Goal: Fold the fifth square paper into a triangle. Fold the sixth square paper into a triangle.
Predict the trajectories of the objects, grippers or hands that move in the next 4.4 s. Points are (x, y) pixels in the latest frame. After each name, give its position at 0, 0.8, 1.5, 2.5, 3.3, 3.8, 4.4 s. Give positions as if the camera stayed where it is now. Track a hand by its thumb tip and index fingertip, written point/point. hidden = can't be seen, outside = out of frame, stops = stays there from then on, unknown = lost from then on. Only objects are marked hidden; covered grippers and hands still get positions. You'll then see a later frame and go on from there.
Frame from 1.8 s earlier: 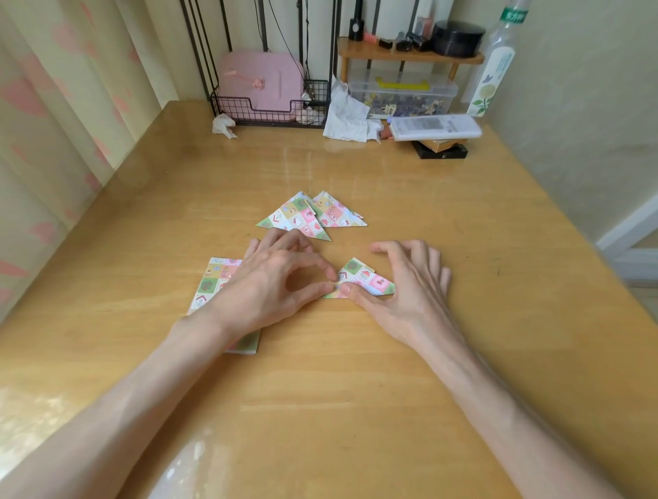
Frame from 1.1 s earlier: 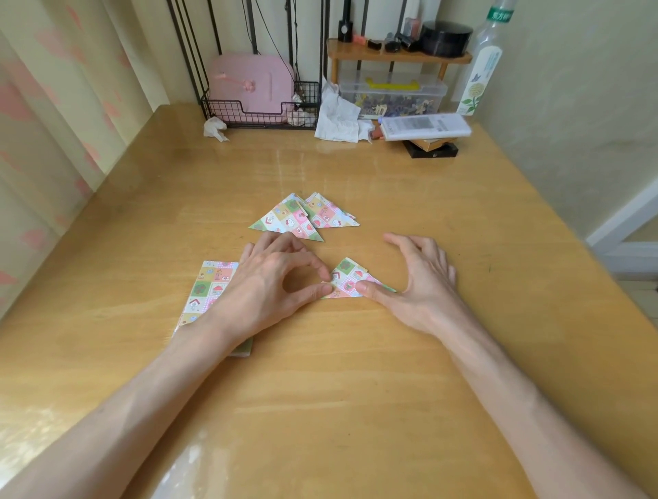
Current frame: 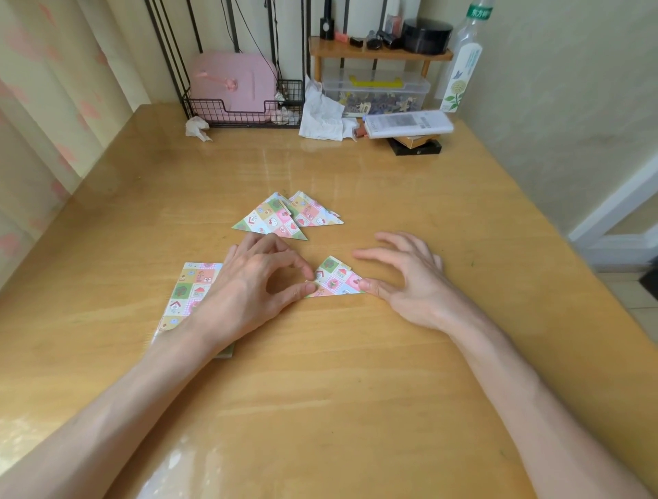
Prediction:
patterned origami paper triangle: (334, 280) (325, 265) (321, 257) (320, 246) (314, 229) (307, 215) (304, 213)
left hand: (317, 286)/(311, 278) (317, 278)/(314, 276) (310, 268)/(299, 288) (294, 256)/(301, 270) (252, 213)/(263, 207) (253, 222)/(251, 208) (219, 203)/(218, 191)
right hand: (355, 280)/(353, 251) (332, 262)/(338, 251) (320, 271)/(324, 285) (344, 249)/(337, 269) (344, 234)/(342, 236) (332, 215)/(331, 215) (258, 262)/(262, 245)

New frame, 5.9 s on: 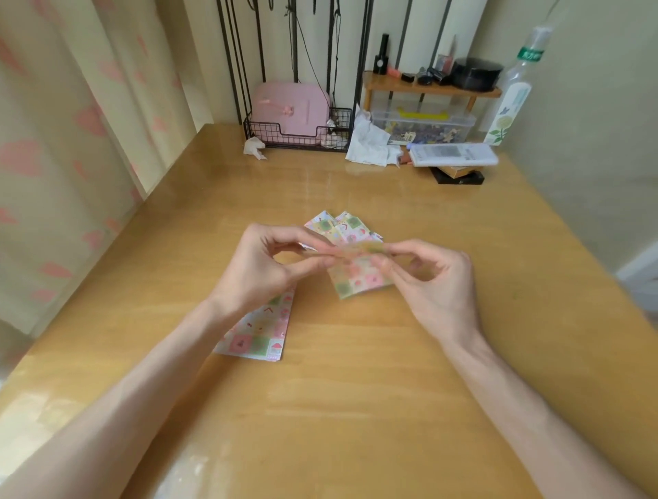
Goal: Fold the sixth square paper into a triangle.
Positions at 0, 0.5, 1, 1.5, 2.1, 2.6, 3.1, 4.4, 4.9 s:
patterned origami sheet with white back: (357, 268) (376, 303) (380, 302) (375, 300) stops
left hand: (332, 267)/(334, 256) (340, 317)/(344, 313) (350, 325)/(341, 324) (355, 306)/(337, 314) (354, 302)/(329, 313) (353, 303)/(328, 315) (354, 302)/(327, 313) (344, 309)/(327, 315) (344, 308)/(326, 314)
right hand: (377, 259)/(381, 249) (409, 324)/(395, 321) (379, 325)/(386, 333) (373, 295)/(377, 303) (368, 291)/(377, 294) (371, 290)/(374, 297) (373, 302)/(370, 298) (372, 295)/(375, 305) (373, 295)/(378, 307)

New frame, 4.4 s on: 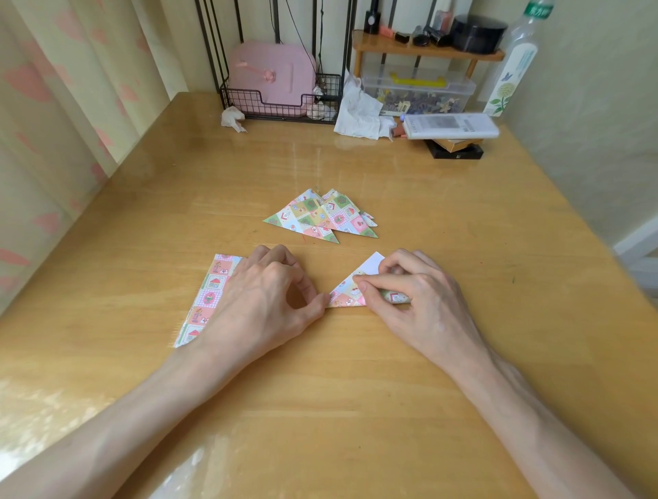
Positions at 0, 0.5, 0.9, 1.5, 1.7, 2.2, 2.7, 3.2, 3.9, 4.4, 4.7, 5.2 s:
left hand: (330, 297)/(313, 303) (331, 296)/(312, 302) (330, 296)/(311, 303) (328, 295)/(312, 302) (320, 290)/(311, 301) (326, 296)/(314, 299) (327, 300)/(316, 299) (327, 289)/(337, 290) (337, 294)/(336, 290) (341, 297)/(344, 288) stops
right hand: (361, 281)/(365, 291) (362, 281)/(367, 294) (362, 279)/(368, 295) (362, 282)/(367, 295) (362, 282)/(367, 294) (362, 281)/(367, 294) (363, 281)/(366, 295) (362, 281)/(367, 295) (363, 280)/(367, 296) (356, 283)/(360, 291) (347, 295)/(358, 285) (342, 298)/(365, 289)

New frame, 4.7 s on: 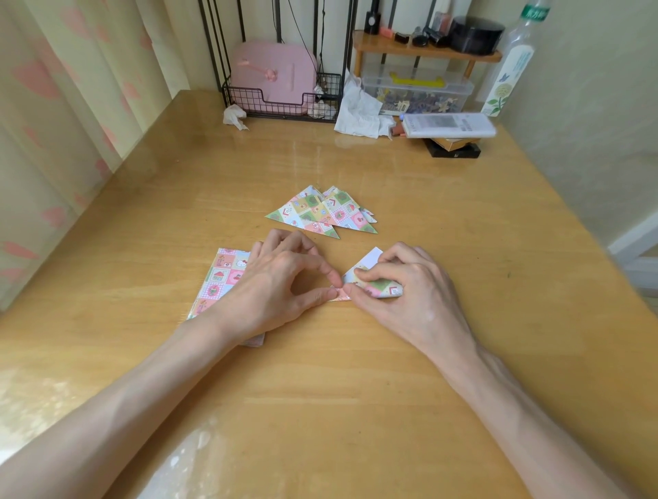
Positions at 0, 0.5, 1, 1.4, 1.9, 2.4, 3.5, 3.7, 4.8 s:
left hand: (343, 291)/(344, 281) (337, 293)/(344, 282) (324, 287)/(345, 282) (304, 275)/(344, 282) (293, 281)/(343, 282) (291, 283)/(344, 281) (314, 284)/(343, 282) (332, 283)/(343, 282) (340, 287)/(346, 279)
right hand: (347, 288)/(357, 278) (342, 291)/(365, 282) (334, 294)/(363, 279) (327, 297)/(361, 277) (320, 298)/(359, 270) (318, 297)/(355, 270) (331, 292)/(359, 247) (339, 289)/(364, 244) (362, 283)/(384, 239)

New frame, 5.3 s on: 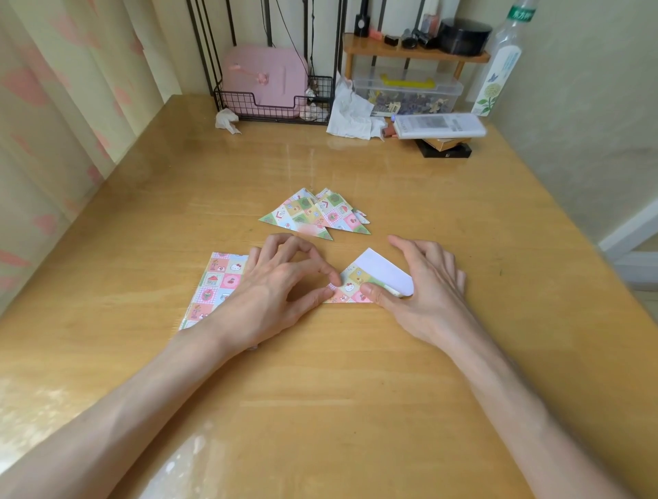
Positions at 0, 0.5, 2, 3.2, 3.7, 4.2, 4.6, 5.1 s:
patterned origami sheet with white back: (368, 280) (369, 280) (356, 284) hidden (341, 286) (363, 278) stops
left hand: (334, 290)/(340, 281) (335, 289)/(340, 280) (329, 295)/(339, 282) (330, 325)/(338, 285) (332, 323)/(339, 286) (340, 291)/(339, 283) stops
right hand: (362, 286)/(389, 235) (371, 289)/(406, 230) (329, 292)/(350, 286) (304, 301)/(343, 280) (319, 296)/(351, 284) (344, 297)/(369, 279) (364, 297)/(391, 271) (381, 298)/(403, 270)

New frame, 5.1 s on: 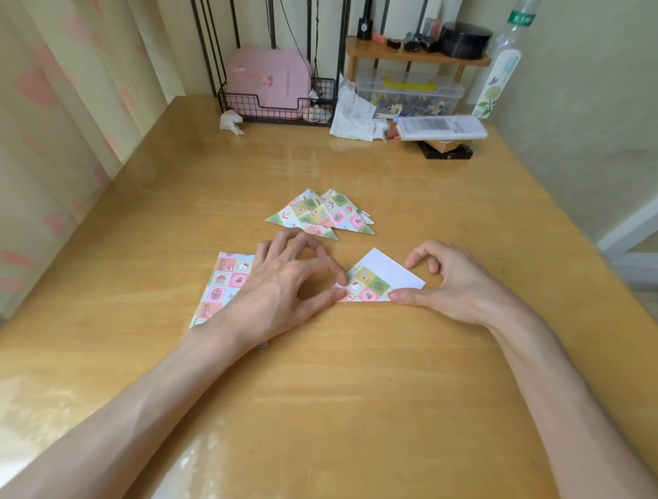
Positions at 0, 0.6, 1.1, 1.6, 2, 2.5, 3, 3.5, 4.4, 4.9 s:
patterned origami sheet with white back: (373, 280) (372, 277) (361, 273) (347, 265) (346, 270) (345, 280) stops
left hand: (346, 290)/(345, 281) (342, 284)/(340, 274) (347, 297)/(353, 251) (313, 263)/(325, 260) (320, 275)/(334, 272) (343, 303)/(341, 299) (336, 312)/(337, 307) (344, 316)/(336, 307) (339, 311)/(337, 307) (347, 315)/(341, 304)
right hand: (387, 296)/(408, 269) (366, 298)/(388, 276) (370, 277)/(379, 274) (372, 324)/(369, 278) (370, 301)/(370, 297) (360, 315)/(353, 315) (352, 306)/(354, 307) (347, 305)/(352, 298) stops

